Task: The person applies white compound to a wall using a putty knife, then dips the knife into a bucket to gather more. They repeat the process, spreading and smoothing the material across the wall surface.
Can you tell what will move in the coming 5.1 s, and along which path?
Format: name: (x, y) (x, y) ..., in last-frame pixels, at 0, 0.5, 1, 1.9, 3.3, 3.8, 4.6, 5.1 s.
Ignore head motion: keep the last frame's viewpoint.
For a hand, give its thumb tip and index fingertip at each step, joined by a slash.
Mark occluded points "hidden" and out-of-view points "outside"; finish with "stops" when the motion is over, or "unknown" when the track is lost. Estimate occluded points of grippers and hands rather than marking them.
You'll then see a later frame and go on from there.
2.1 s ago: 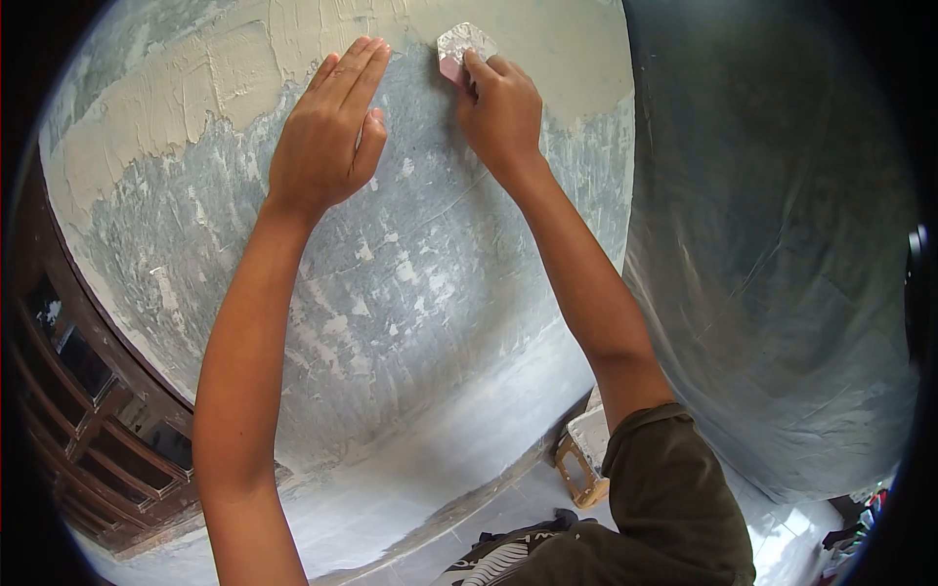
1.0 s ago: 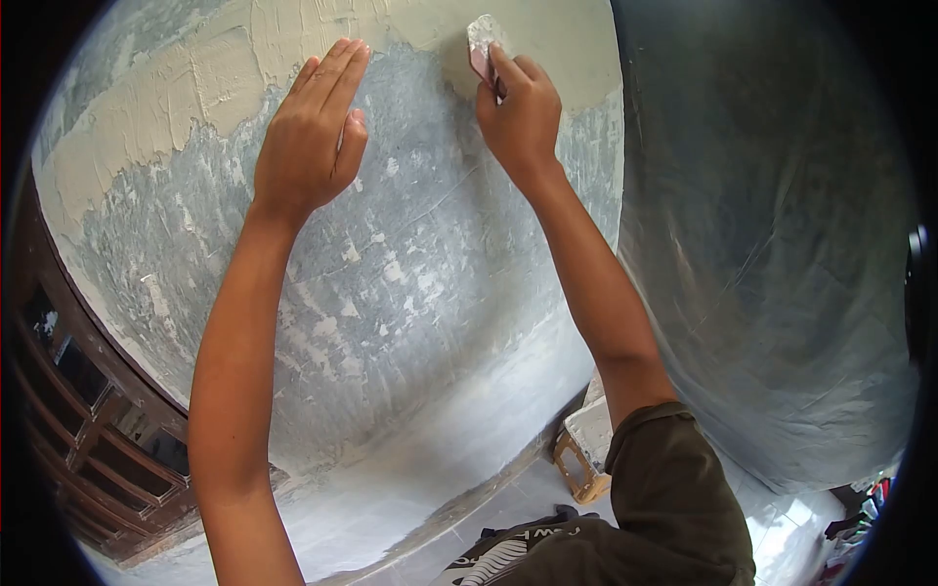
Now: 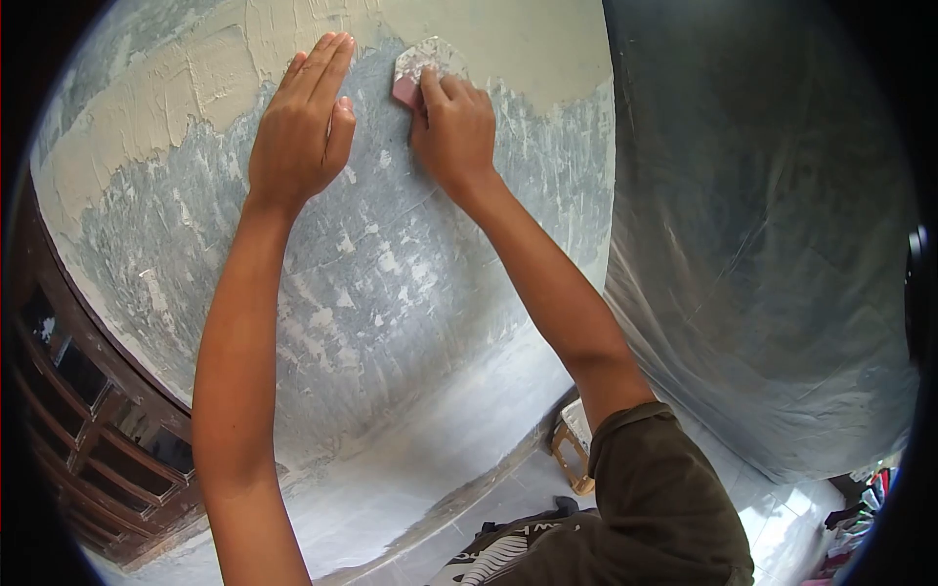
pink plastic putty scraper: (425, 75) (472, 220) (583, 283) (634, 375) (591, 401) (590, 411) (595, 382) (618, 329)
left hand: (331, 101)/(349, 38) (308, 211)/(309, 128) (468, 308)/(469, 248) (584, 363)/(585, 346) (571, 410)/(572, 397) (568, 415)/(568, 402) (569, 387)/(566, 367) (588, 321)/(581, 283)
right hand: (429, 108)/(425, 74) (481, 236)/(469, 221) (593, 296)/(584, 284) (638, 377)/(640, 372) (595, 403)/(596, 395) (594, 411)/(591, 404) (603, 380)/(594, 374) (626, 333)/(619, 319)

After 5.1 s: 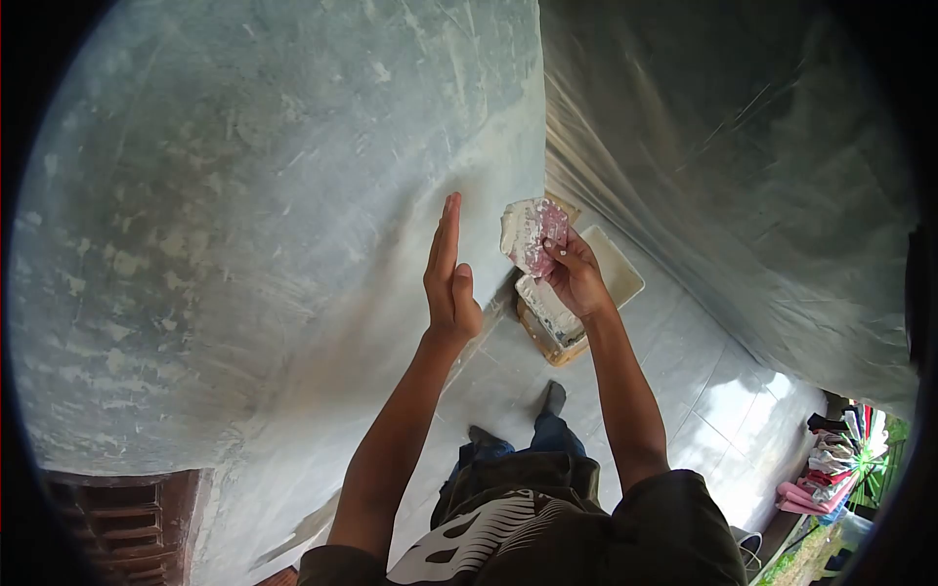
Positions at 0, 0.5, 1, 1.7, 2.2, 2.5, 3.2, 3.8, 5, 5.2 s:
pink plastic putty scraper: (535, 236) (399, 174) outside outside (142, 36) hidden hidden hidden (128, 20) hidden
left hand: (461, 259)/(450, 199) (197, 281)/(158, 162) unknown
right hand: (546, 243)/(537, 220) (406, 192)/(412, 139) outside unknown

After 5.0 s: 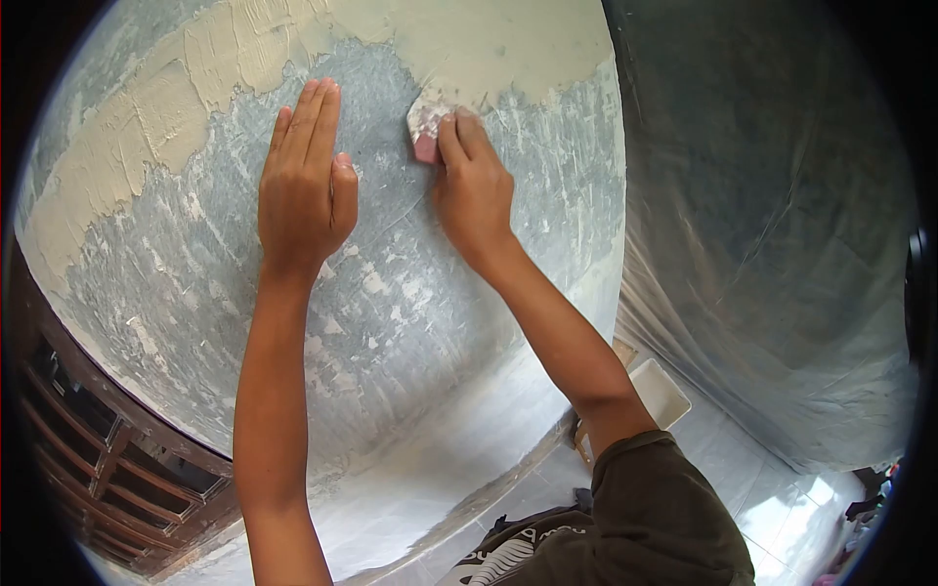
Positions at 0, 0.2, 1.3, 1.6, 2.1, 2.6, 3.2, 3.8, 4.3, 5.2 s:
pink plastic putty scraper: (437, 122) (440, 95) (499, 77) (465, 131) (487, 79) (435, 126) (414, 136) (427, 105) (478, 78) (486, 82)
left hand: (332, 155)/(334, 88) (329, 156)/(331, 87) (332, 159)/(333, 92) (332, 159)/(333, 92) (333, 158)/(334, 92) (295, 158)/(298, 90) stops
right hand: (450, 163)/(446, 121) (465, 143)/(452, 94) (511, 106)/(508, 71) (482, 172)/(469, 131) (499, 110)/(495, 74) (456, 183)/(447, 135) (431, 182)/(418, 138) (446, 148)/(432, 102) (493, 122)/(486, 76) (503, 114)/(496, 80)

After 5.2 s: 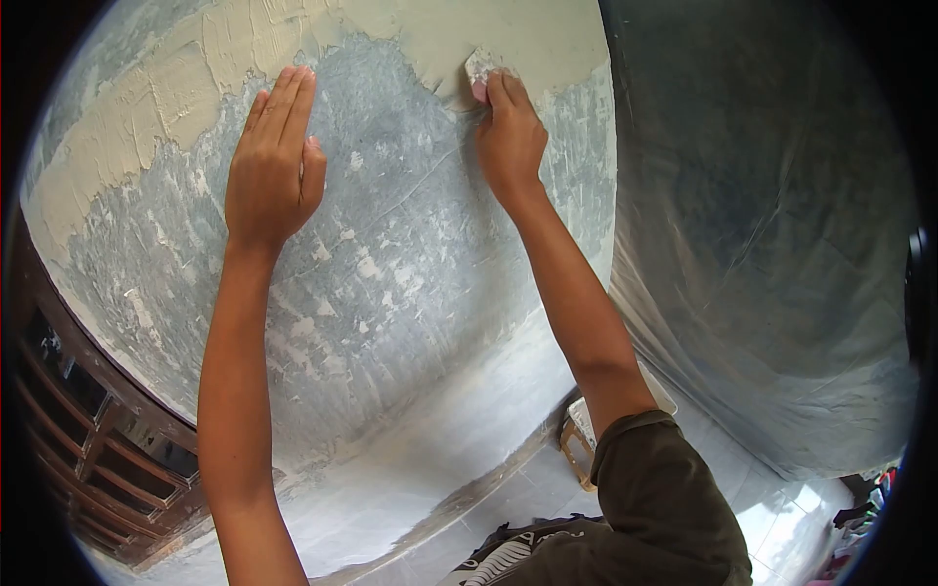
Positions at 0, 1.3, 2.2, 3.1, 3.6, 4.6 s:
pink plastic putty scraper: (485, 76) (420, 134) (468, 101) (524, 80) (512, 100) (513, 94)
right hand: (500, 107)/(495, 75) (453, 169)/(437, 125) (489, 147)/(480, 105) (531, 114)/(528, 85) (521, 135)/(518, 98) (519, 127)/(517, 102)

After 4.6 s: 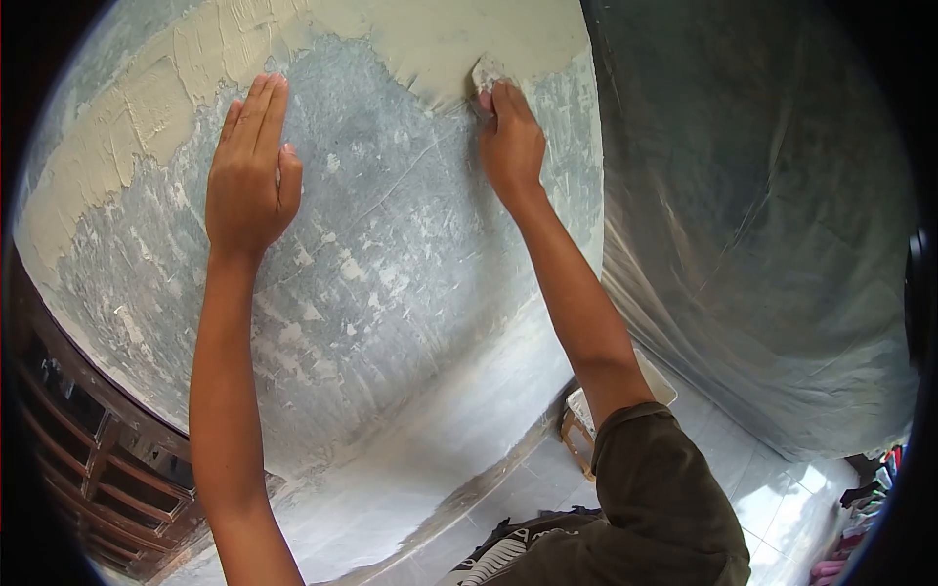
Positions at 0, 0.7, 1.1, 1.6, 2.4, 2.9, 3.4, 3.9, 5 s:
pink plastic putty scraper: (491, 84) (468, 97) (450, 110) (399, 196) (544, 365) (625, 352) (617, 392) (585, 425) (595, 440)
right hand: (499, 117)/(495, 91) (477, 137)/(471, 102) (467, 160)/(458, 117) (418, 234)/(410, 194) (558, 378)/(553, 361) (630, 367)/(628, 357) (619, 399)/(616, 399) (587, 432)/(587, 426) (593, 441)/(593, 442)

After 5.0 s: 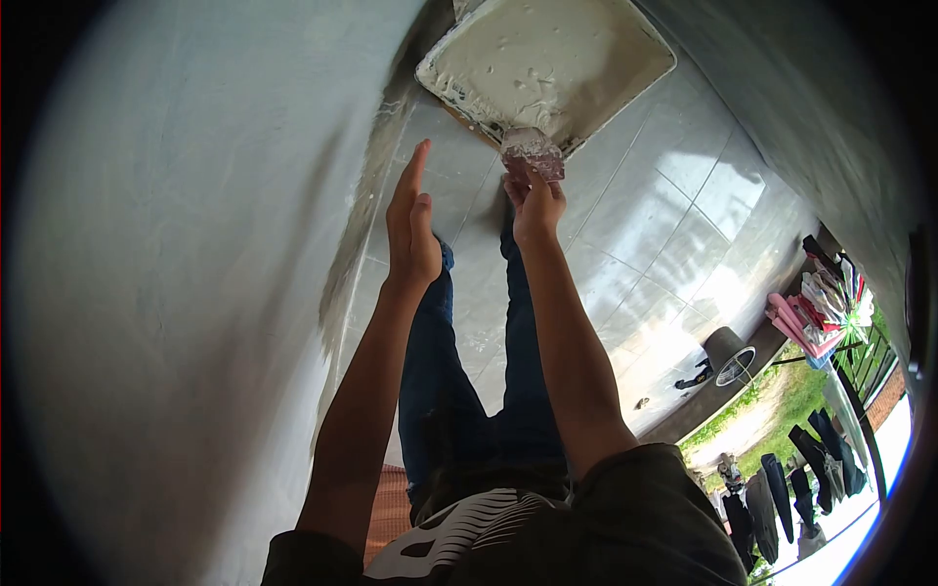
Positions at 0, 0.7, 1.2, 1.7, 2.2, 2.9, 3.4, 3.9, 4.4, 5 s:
pink plastic putty scraper: (532, 157) (549, 176) (536, 142) (528, 128) (522, 100) (506, 136) (487, 117) (512, 103) (512, 101) (513, 88)
right hand: (528, 164)/(527, 160) (556, 193)/(560, 193) (556, 144)/(553, 124) (542, 127)/(540, 110) (530, 108)/(529, 89) (528, 137)/(517, 118) (509, 126)/(501, 109) (533, 110)/(528, 89) (529, 102)/(523, 79) (526, 92)/(524, 72)

